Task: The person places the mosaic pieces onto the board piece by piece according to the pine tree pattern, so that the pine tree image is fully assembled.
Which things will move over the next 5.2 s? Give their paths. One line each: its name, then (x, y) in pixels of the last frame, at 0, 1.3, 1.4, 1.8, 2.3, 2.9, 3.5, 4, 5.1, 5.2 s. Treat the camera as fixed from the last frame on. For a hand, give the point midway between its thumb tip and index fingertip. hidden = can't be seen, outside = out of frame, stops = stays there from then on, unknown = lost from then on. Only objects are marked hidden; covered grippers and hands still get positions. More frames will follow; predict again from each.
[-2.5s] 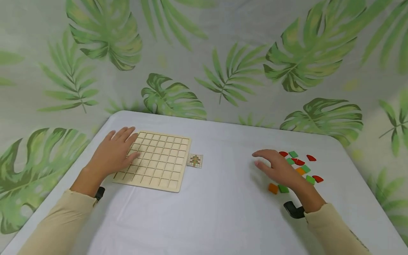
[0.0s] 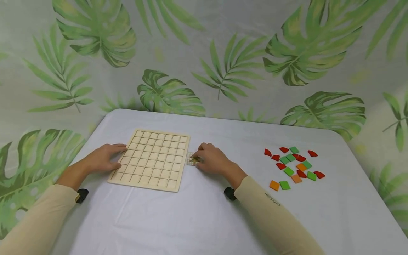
wooden grid board: (150, 159) (155, 160) (158, 161) (161, 162) (170, 163) (179, 163) (189, 164) (198, 165) (207, 167) (209, 167)
pine tree pattern card: (194, 159) (220, 162) (225, 162) (233, 164) (234, 165) (238, 165) (243, 166) (248, 167) (255, 169) (256, 169)
left hand: (130, 156) (137, 158) (139, 158) (142, 158) (151, 160) (160, 161) (169, 163) (176, 164) (181, 165) (183, 165)
right hand: (197, 161) (224, 162) (228, 163) (236, 164) (237, 165) (241, 166) (246, 166) (251, 168) (258, 170) (259, 170)

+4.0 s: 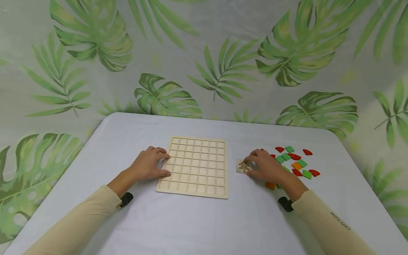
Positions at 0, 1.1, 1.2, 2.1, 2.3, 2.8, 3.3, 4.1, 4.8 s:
wooden grid board: (195, 166) (204, 167) (205, 168) (208, 168) (212, 168) stops
pine tree pattern card: (244, 166) (251, 168) (252, 168) (252, 169) stops
left hand: (173, 165) (179, 166) (180, 166) (181, 168) (185, 168) (187, 169) (187, 169) (188, 169) (189, 164)
right hand: (247, 167) (254, 169) (255, 169) (255, 170) (256, 169) (258, 170) (257, 170) (259, 169) (294, 160)

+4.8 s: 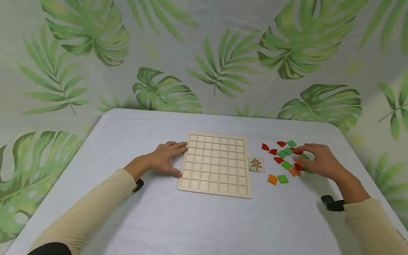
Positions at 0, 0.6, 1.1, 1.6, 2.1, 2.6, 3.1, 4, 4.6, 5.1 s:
red triangle tile: (294, 150) (294, 150) (294, 150) (294, 150) (294, 150) (295, 147) (274, 147) (227, 138) (217, 139) (217, 139)
right hand: (297, 155) (305, 155) (299, 150) (294, 152) (293, 150) (295, 147) (275, 147) (229, 139) (219, 139) (221, 137)

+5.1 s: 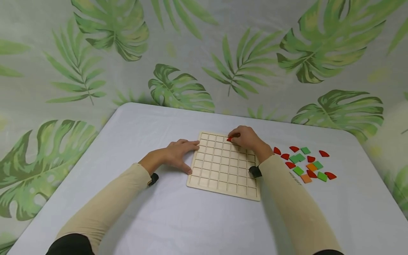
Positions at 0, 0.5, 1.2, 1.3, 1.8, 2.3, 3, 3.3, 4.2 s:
right hand: (232, 138) (230, 139) (238, 135) (246, 136) (292, 147) (306, 155) (308, 159) (303, 158) (299, 158)

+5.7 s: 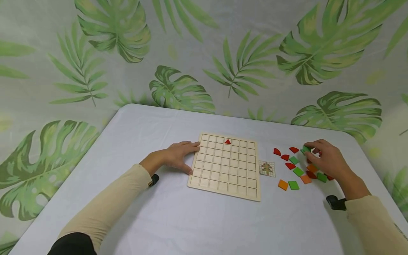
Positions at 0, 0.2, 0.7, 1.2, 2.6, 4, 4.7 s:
green square tile: (305, 150) (305, 151) (302, 150) (280, 145) (230, 144) (228, 148) (227, 147)
right hand: (306, 151) (305, 151) (300, 152) (279, 146) (230, 146) stops

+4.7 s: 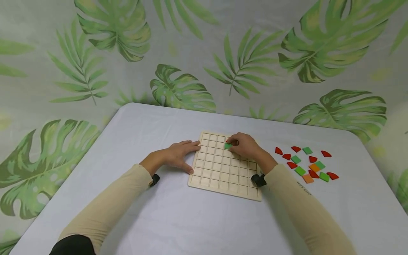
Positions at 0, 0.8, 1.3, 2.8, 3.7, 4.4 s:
right hand: (230, 146) (231, 146) (257, 139) (278, 150) (274, 150) (276, 147)

